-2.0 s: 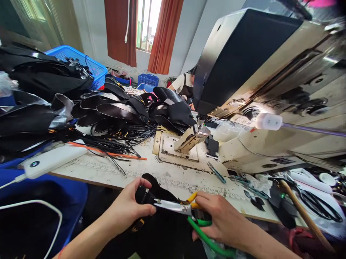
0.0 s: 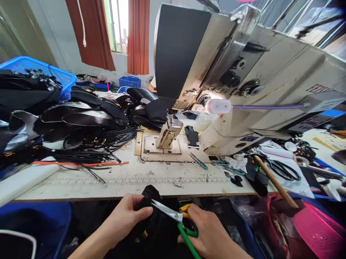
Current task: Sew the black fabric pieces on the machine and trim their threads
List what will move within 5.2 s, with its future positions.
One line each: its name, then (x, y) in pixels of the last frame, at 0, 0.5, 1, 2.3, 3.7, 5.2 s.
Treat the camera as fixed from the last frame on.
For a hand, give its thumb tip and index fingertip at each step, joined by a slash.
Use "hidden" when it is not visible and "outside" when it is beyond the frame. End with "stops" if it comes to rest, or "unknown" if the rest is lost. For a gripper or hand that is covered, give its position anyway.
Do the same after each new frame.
scissors with green and yellow handles: (181, 218) (181, 219) (181, 222) (179, 196) (185, 195) (185, 169)
black fabric piece: (149, 213) (149, 214) (149, 213) (145, 213) (155, 217) (146, 227)
left hand: (157, 209)/(153, 212) (157, 211)/(151, 216) (156, 210)/(150, 216) (140, 207)/(134, 211) (150, 216)/(146, 209) (123, 204)/(119, 223)
right hand: (178, 234)/(187, 223) (178, 239)/(187, 222) (175, 244)/(185, 229) (173, 216)/(179, 193) (195, 193)/(194, 190) (191, 179)/(192, 170)

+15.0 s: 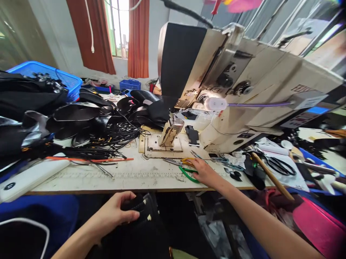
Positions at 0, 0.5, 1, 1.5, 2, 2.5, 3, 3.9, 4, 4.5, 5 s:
scissors with green and yellow handles: (184, 168) (182, 193) (172, 231) (171, 229) (171, 218) (170, 220) (170, 223) (158, 199) (152, 196) (168, 205) (175, 203)
black fabric piece: (145, 219) (139, 227) (141, 227) (140, 228) (144, 226) (145, 225) (147, 224) (133, 218) (134, 213) (146, 223) (149, 231)
left hand: (141, 213)/(138, 205) (136, 233)/(134, 223) (141, 219)/(140, 208) (141, 217)/(141, 204) (146, 218)/(142, 212) (148, 213)/(145, 218) (149, 212)/(147, 219) (126, 201)/(129, 189) (127, 223)/(132, 201) (144, 217)/(143, 205) (148, 223)/(145, 219)
right hand: (195, 173)/(186, 162) (190, 216)/(187, 195) (185, 251)/(180, 233) (180, 247)/(183, 241) (175, 238)/(183, 237) (183, 231)/(177, 227) (181, 237)/(181, 234) (148, 210)/(157, 198) (147, 206)/(156, 195) (171, 217)/(176, 198) (184, 200)/(185, 195)

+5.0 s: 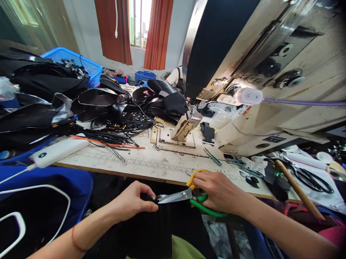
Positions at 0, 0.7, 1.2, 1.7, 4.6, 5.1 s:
scissors with green and yellow handles: (191, 194) (194, 195) (190, 199) (196, 188) (200, 162) (200, 162)
black fabric piece: (157, 216) (158, 217) (159, 219) (155, 217) hidden (149, 231)
right hand: (194, 195)/(196, 190) (202, 196)/(200, 196) (197, 193)/(194, 194) (197, 185)/(199, 185) (162, 214)/(165, 205) (179, 204)/(173, 202)

